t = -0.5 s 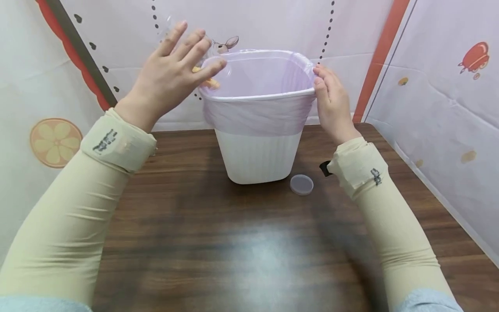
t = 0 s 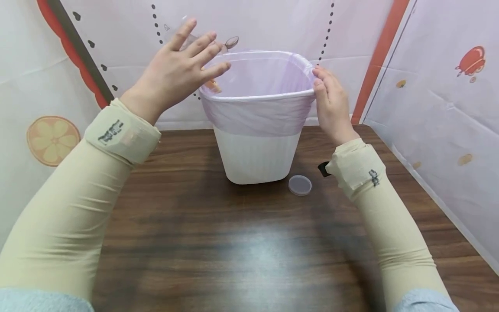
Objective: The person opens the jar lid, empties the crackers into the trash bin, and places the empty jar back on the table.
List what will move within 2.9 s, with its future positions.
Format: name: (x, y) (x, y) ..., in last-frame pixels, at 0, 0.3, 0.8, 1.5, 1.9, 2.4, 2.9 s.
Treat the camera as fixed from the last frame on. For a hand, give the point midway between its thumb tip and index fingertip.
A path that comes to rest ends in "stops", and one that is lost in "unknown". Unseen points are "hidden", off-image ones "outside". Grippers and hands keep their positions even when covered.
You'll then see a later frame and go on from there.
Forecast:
clear plastic jar: (193, 50) (191, 51) (185, 60) (175, 77) (178, 98) (196, 137) (232, 177)
left hand: (209, 61) (205, 60) (193, 64) (175, 73) (171, 90) (187, 133) (225, 174)

